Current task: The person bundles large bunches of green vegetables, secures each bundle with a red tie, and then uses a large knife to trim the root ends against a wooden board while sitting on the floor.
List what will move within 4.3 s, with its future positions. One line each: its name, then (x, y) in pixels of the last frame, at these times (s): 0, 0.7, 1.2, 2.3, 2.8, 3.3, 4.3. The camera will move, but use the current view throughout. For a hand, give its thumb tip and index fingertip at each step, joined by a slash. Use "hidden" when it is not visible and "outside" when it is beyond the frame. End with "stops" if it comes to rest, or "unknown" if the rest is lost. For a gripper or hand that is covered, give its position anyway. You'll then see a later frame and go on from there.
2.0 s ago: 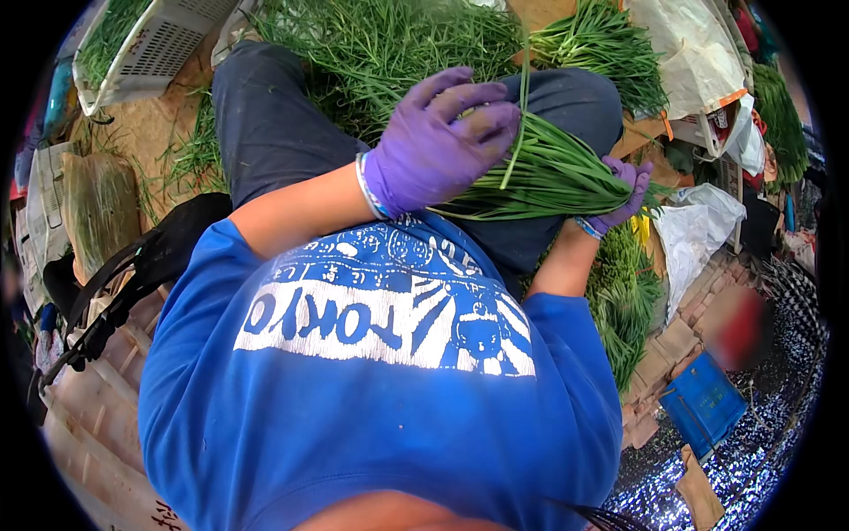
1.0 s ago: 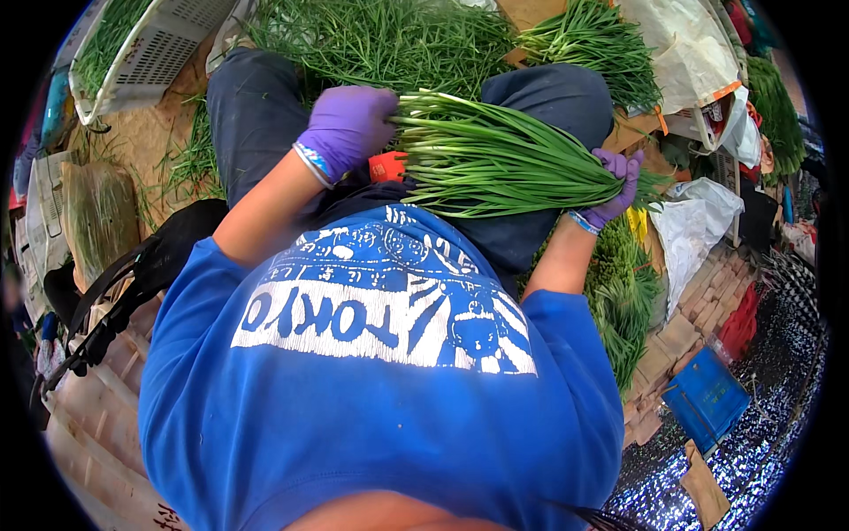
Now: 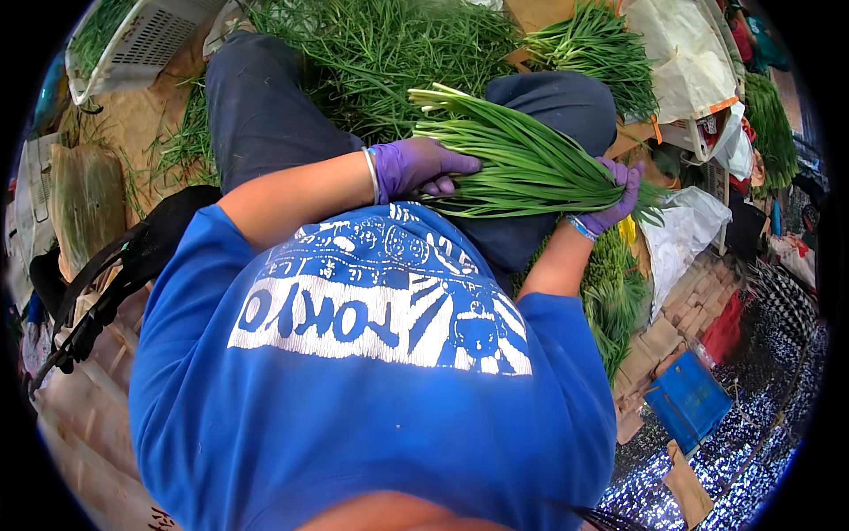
small bunch of green chives: (524, 162) (518, 159) (558, 141) outside outside outside (275, 25)
left hand: (479, 169)/(473, 180) (412, 157)/(399, 153) (420, 139)/(441, 115) unknown
right hand: (633, 177)/(641, 162) (633, 179)/(638, 168) (679, 160)/(679, 169) unknown

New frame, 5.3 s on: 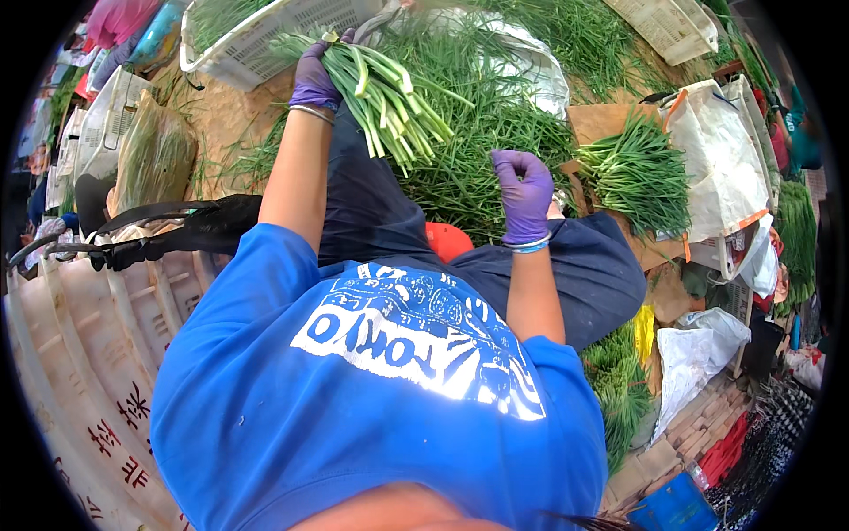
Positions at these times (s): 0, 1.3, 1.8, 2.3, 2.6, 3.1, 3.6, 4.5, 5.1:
small bunch of green chives: (369, 82) (468, 110) (489, 98) (484, 94) (487, 87) (488, 79) (469, 92) (474, 96) (462, 99)
left hand: (327, 40)/(344, 32) (490, 73)/(489, 72) (455, 42)/(458, 10) (402, 11)/outside outside outside (446, 63)/(430, 45) outside (483, 2)/outside
right hand: (491, 159)/(499, 154) (436, 198)/(433, 179) (457, 199)/(446, 167) (457, 205)/(447, 172) (462, 206)/(449, 172) (463, 206)/(450, 173) (453, 214)/(446, 204) (457, 214)/(442, 180) (450, 218)/(437, 184)

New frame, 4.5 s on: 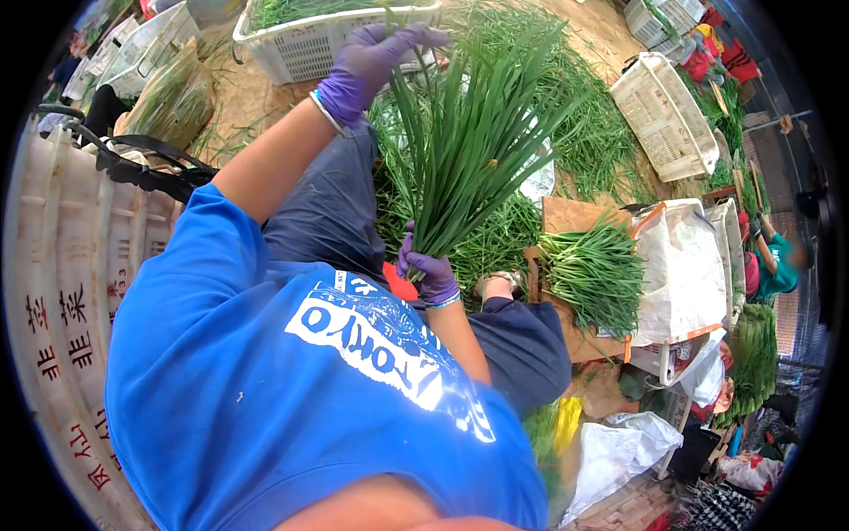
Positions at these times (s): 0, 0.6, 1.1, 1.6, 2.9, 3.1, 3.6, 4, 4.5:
small bunch of green chives: (462, 159) (451, 159) (445, 163) (417, 153) (415, 158) (387, 144) (601, 268) hidden hidden
left hand: (418, 31)/(438, 35) (488, 77)/(514, 44) (482, 52)/(499, 32) (417, 10)/outside (423, 28)/(431, 38) (345, 6)/(358, 13) (327, 90)/(348, 97) (508, 217)/(506, 203) (585, 274)/(580, 236)
right hand: (412, 259)/(409, 226) (405, 261)/(404, 228) (399, 261)/(396, 239) (393, 263)/(392, 257) (392, 261)/(393, 237) (403, 247)/(409, 222) (579, 260)/(576, 260) (572, 297)/(550, 291) (592, 299)/(580, 281)

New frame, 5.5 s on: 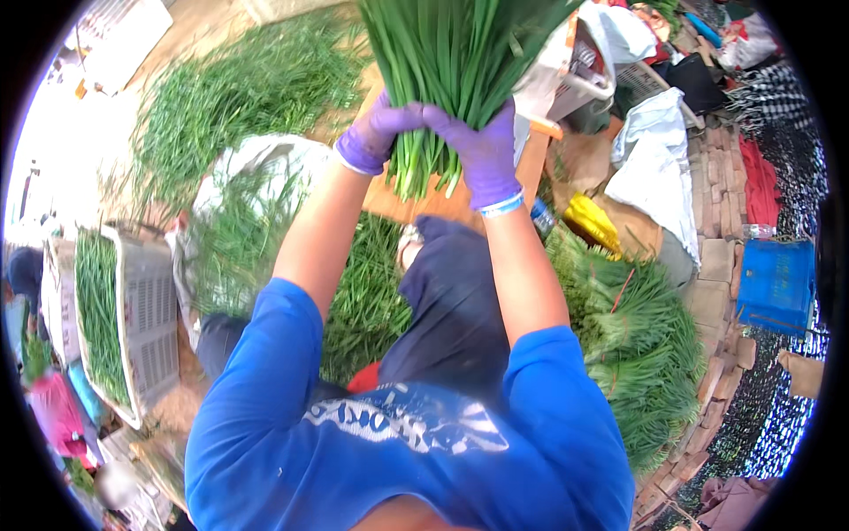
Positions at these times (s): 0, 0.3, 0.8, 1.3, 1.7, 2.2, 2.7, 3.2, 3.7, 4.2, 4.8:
large bunch of green chives: (448, 66) (454, 144) (441, 106) (440, 125) (448, 118) stops
left hand: (428, 124)/(448, 94) (421, 210)/(431, 193) (416, 172)/(427, 163) (408, 146)/(408, 143) (438, 193)/(394, 129) (448, 191)/(403, 126) (446, 190)/(403, 127) (444, 192)/(401, 125) (446, 191)/(404, 121) (459, 200)/(427, 134) (460, 196)/(432, 131)
right hand: (431, 118)/(470, 81) (441, 202)/(454, 168) (425, 158)/(438, 142) (419, 169)/(435, 160) (419, 199)/(449, 164) (472, 145)/(486, 127) (466, 141)/(471, 132) (485, 136)/(494, 126) (486, 149)/(489, 147) (492, 117)/(494, 98) (458, 136)/(466, 126)

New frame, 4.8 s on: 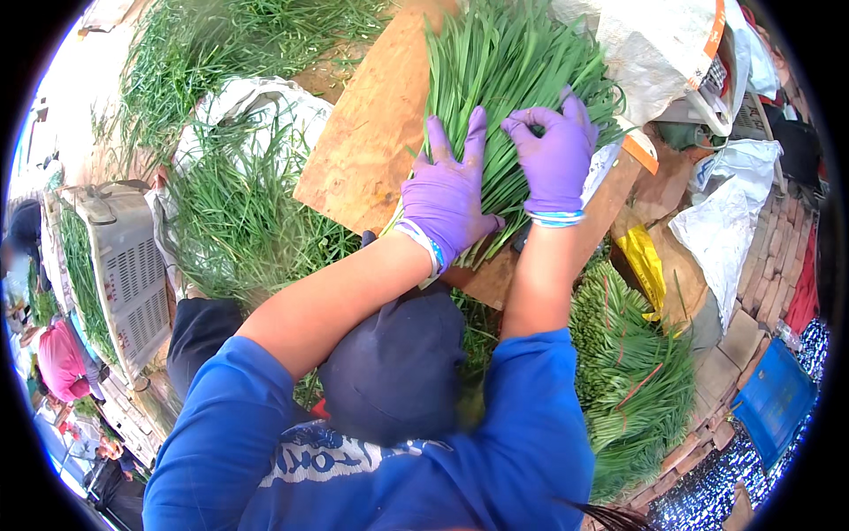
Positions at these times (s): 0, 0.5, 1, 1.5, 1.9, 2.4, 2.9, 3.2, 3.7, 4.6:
red plastic tie: hidden hidden hidden hidden hidden (499, 264) (488, 315) (499, 446) (378, 471) (322, 495)
right hand: (512, 126)/(529, 112) (667, 86)/(680, 71) (517, 93)/(533, 86) (692, 149)/(736, 143) (555, 398)/(548, 394) (487, 280)/(487, 277) (463, 318)/(457, 318) (534, 450)/(518, 465) (374, 485)/(374, 484) (286, 500)/(282, 488)

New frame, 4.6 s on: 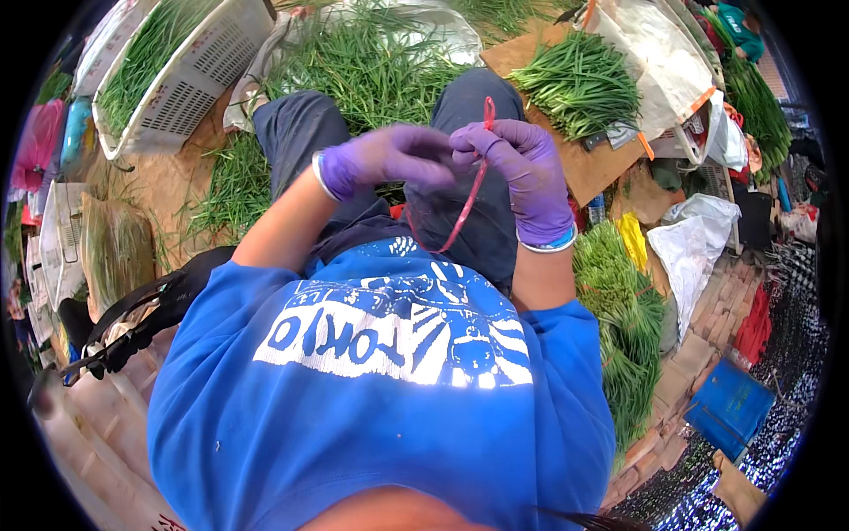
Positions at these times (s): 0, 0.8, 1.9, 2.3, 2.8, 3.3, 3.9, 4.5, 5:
large bunch of green chives: (580, 82) (580, 82) (572, 124) stops
red plastic tie: (475, 186) (441, 153) (557, 154) (575, 155) (547, 187) (491, 153) hidden hidden hidden
red plastic tie: hidden hidden hidden hidden hidden hidden hidden (528, 219) (477, 218)
left hand: (454, 162)/(470, 157) (440, 127)/(456, 125) (557, 151)/(535, 100) (560, 134)/(527, 83) (553, 171)/(554, 179) (477, 102)/(485, 115) (447, 81)/(441, 81) (460, 93)/(456, 94) (500, 189)/(489, 215)
right hand: (477, 136)/(461, 138) (457, 166)/(448, 169) (547, 148)/(539, 143) (566, 157)/(561, 158) (553, 199)/(536, 200) (512, 200)/(497, 199) (465, 189)/(466, 186) (533, 233)/(530, 228) (483, 234)/(482, 228)

